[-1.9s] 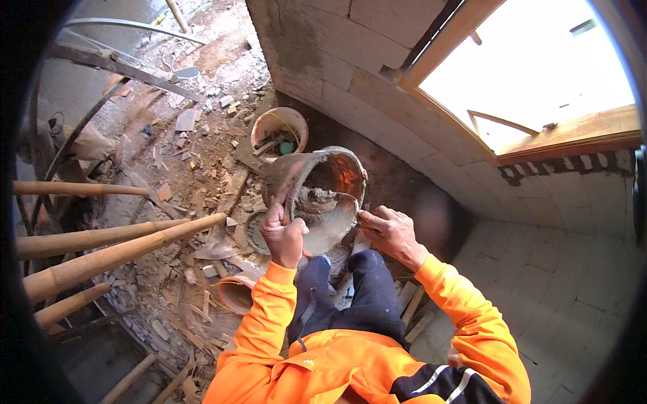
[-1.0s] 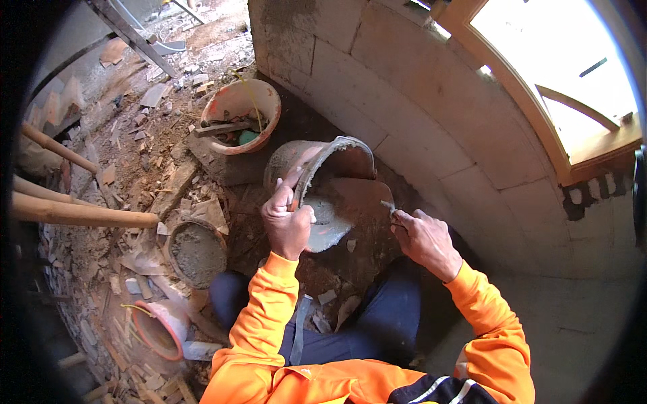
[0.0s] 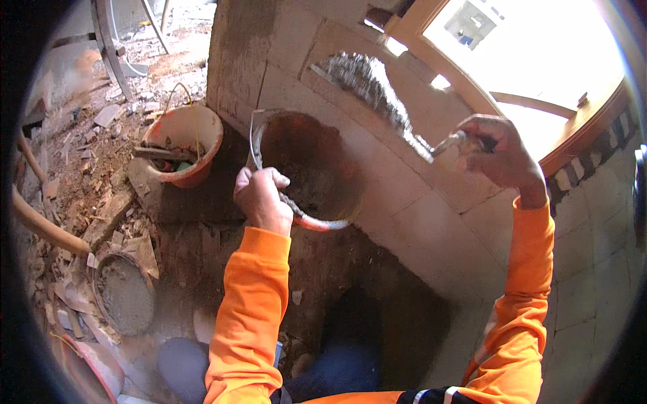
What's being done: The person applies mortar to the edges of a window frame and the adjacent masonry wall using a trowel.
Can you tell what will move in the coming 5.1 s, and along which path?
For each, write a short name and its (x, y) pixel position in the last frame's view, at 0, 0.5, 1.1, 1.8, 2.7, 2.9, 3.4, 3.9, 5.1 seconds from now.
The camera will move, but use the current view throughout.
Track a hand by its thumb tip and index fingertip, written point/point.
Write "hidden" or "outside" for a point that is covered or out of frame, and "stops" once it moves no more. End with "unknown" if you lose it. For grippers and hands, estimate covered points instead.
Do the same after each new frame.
mortar-coated orange bucket with wire handle: (306, 170) (306, 180) (316, 178) (316, 189) (314, 183) (315, 186) (309, 191) (311, 192) (307, 198)
pointed metal masonry trowel: (389, 106) (412, 65) (405, 93) (415, 73) (415, 100) (390, 100) (406, 84) (411, 66) (401, 83)
left hand: (276, 177)/(261, 179) (280, 184)/(268, 180) (293, 179)/(276, 183) (294, 188)/(285, 175) (290, 185)/(276, 185) (290, 187)/(273, 191) (287, 193)/(278, 180) stops
right hand: (460, 153)/(458, 131) (455, 84)/(459, 85) (446, 113)/(448, 103) (452, 92)/(462, 91) (462, 130)/(468, 112) (456, 136)/(450, 116) (441, 115)/(445, 103) (443, 95)/(450, 97) (427, 109)/(432, 103)

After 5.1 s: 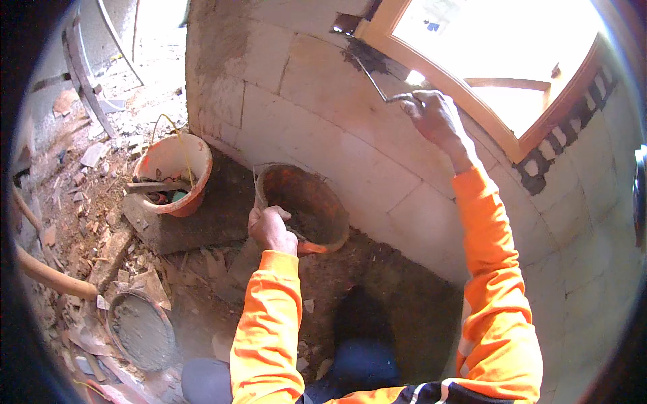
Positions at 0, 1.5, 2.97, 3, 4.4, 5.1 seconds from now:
mortar-coated orange bucket with wire handle: (302, 208) (341, 217) (359, 212) (357, 213) (354, 224) (353, 224)
pointed metal masonry trowel: (376, 84) (374, 219) (436, 103) (433, 101) (420, 120) (427, 155)
left hand: (281, 211)/(269, 198) (312, 222)/(300, 217) (325, 222)/(310, 221) (322, 223)/(307, 222) (324, 231)/(302, 234) (326, 232)/(306, 233)
right hand: (404, 105)/(409, 98) (413, 227)/(416, 217) (476, 130)/(471, 125) (471, 126)/(469, 120) (444, 152)/(449, 142) (486, 179)/(481, 160)

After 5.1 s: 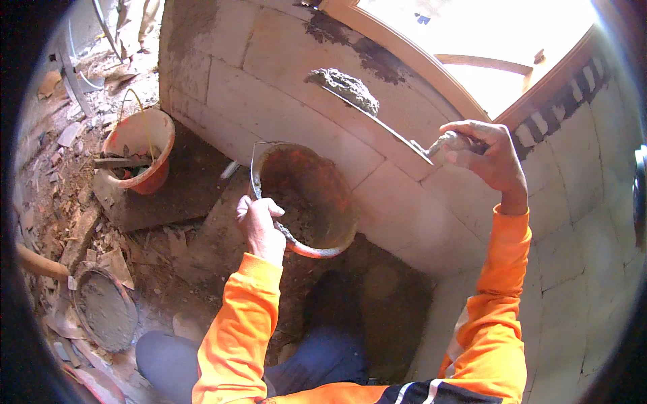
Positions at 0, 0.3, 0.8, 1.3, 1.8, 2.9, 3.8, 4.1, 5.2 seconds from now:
mortar-coated orange bucket with wire handle: (304, 199) (300, 199) (301, 204) (296, 206) (291, 207) (293, 208) (294, 208) (298, 206) (300, 207)
pointed metal masonry trowel: (384, 125) (417, 73) (397, 87) (427, 109) (391, 75) (413, 104) (401, 119) (407, 97) (421, 113)
right hand: (451, 154)/(447, 134) (454, 109)/(448, 99) (426, 119)/(431, 112) (464, 140)/(469, 125) (445, 108)/(436, 98) (439, 137)/(440, 130) (443, 160)/(440, 147) (412, 145)/(422, 139) (430, 140)/(439, 142)

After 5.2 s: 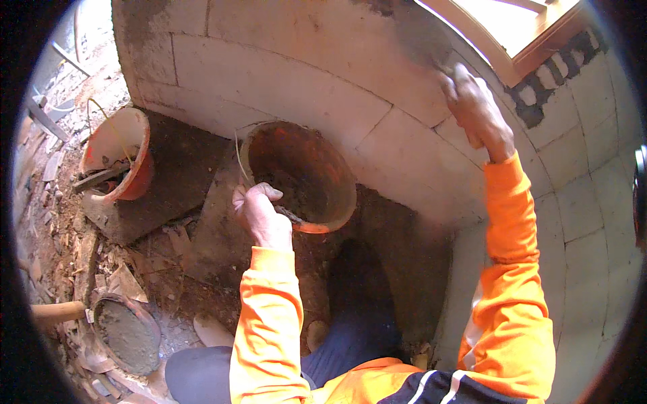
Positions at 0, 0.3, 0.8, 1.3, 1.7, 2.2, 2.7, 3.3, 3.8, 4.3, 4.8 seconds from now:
mortar-coated orange bucket with wire handle: (298, 177) (297, 179) (315, 186) (312, 176) (305, 184) (335, 190) (326, 175) (339, 174) (344, 174) (374, 171) (367, 175)
pointed metal masonry trowel: (427, 48) (340, 179) (333, 179) (316, 182) (288, 203) (314, 223) (355, 190) (446, 32) (461, 45) (472, 95) (471, 75)
left hand: (271, 191)/(257, 181) (267, 196)/(253, 177) (290, 202)/(278, 201) (267, 207)/(263, 163) (265, 210)/(265, 165) (314, 216)/(315, 204) (285, 196)/(274, 195) (300, 192)/(285, 194) (308, 185)/(298, 180) (335, 181)/(321, 174) (325, 183)/(323, 183)
right hand: (443, 79)/(451, 80) (391, 203)/(389, 199) (352, 221)/(356, 203) (350, 222)/(344, 198) (326, 243)/(322, 231) (341, 243)/(339, 239) (412, 200)/(415, 188) (488, 54)/(478, 50) (501, 76)/(497, 65) (532, 131)/(526, 116) (514, 109)/(510, 98)

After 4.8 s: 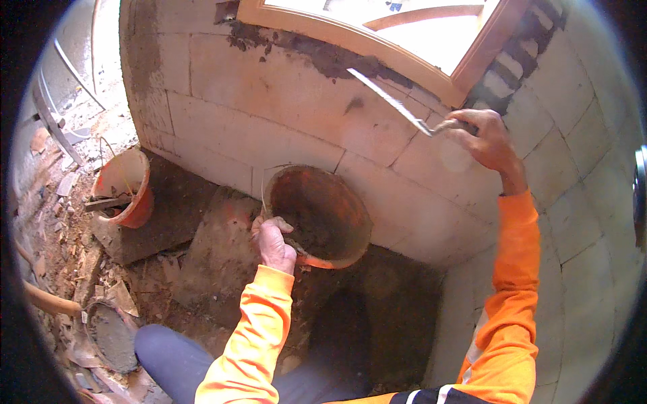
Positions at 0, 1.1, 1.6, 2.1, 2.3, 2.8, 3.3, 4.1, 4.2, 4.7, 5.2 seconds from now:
mortar-coated orange bucket with wire handle: (317, 216) (324, 223) (327, 225) (322, 231) (324, 231) (322, 229) (312, 232) (301, 234) (300, 232) (297, 230) (296, 204)
pointed metal masonry trowel: (400, 107) (425, 125) (425, 99) (439, 106) (439, 120) (377, 136) (389, 85) (336, 127) (360, 73) (393, 128) (364, 74)
left hand: (279, 222)/(277, 223) (291, 230)/(281, 229) (293, 231)/(284, 229) (288, 237)/(279, 235) (290, 236)/(283, 234) (286, 233)/(280, 233) (276, 237)/(273, 236) (267, 241)/(260, 236) (267, 241)/(258, 235) (266, 238)/(259, 236) (267, 205)/(261, 196)
right hand: (452, 130)/(449, 120) (469, 140)/(470, 126) (471, 121)/(464, 119) (480, 125)/(479, 114) (479, 136)/(483, 122) (444, 140)/(433, 132) (427, 96)/(430, 86) (418, 133)/(404, 119) (413, 90)/(407, 77) (411, 186)/(418, 185) (386, 121)/(396, 105)

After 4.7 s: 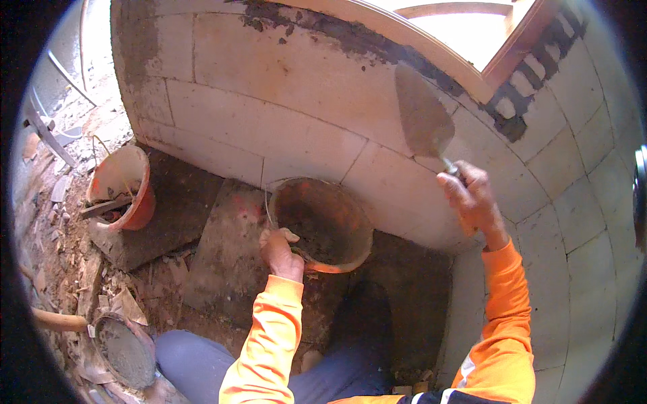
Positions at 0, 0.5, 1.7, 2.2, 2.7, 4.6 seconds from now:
mortar-coated orange bucket with wire handle: (320, 225) (317, 198) (314, 198) (313, 198) (313, 197) (350, 218)
pointed metal masonry trowel: (427, 121) (394, 63) (401, 60) (388, 64) (405, 59) (443, 86)
left hand: (287, 235)/(279, 233) (285, 200)/(279, 190) (281, 195)/(280, 191) (280, 192)/(276, 187) (275, 206)/(280, 190) (312, 233)/(317, 216)
right hand: (445, 181)/(450, 179) (416, 113)/(427, 97) (421, 102)/(429, 94) (411, 110)/(423, 104) (422, 102)/(434, 91) (459, 127)/(469, 122)

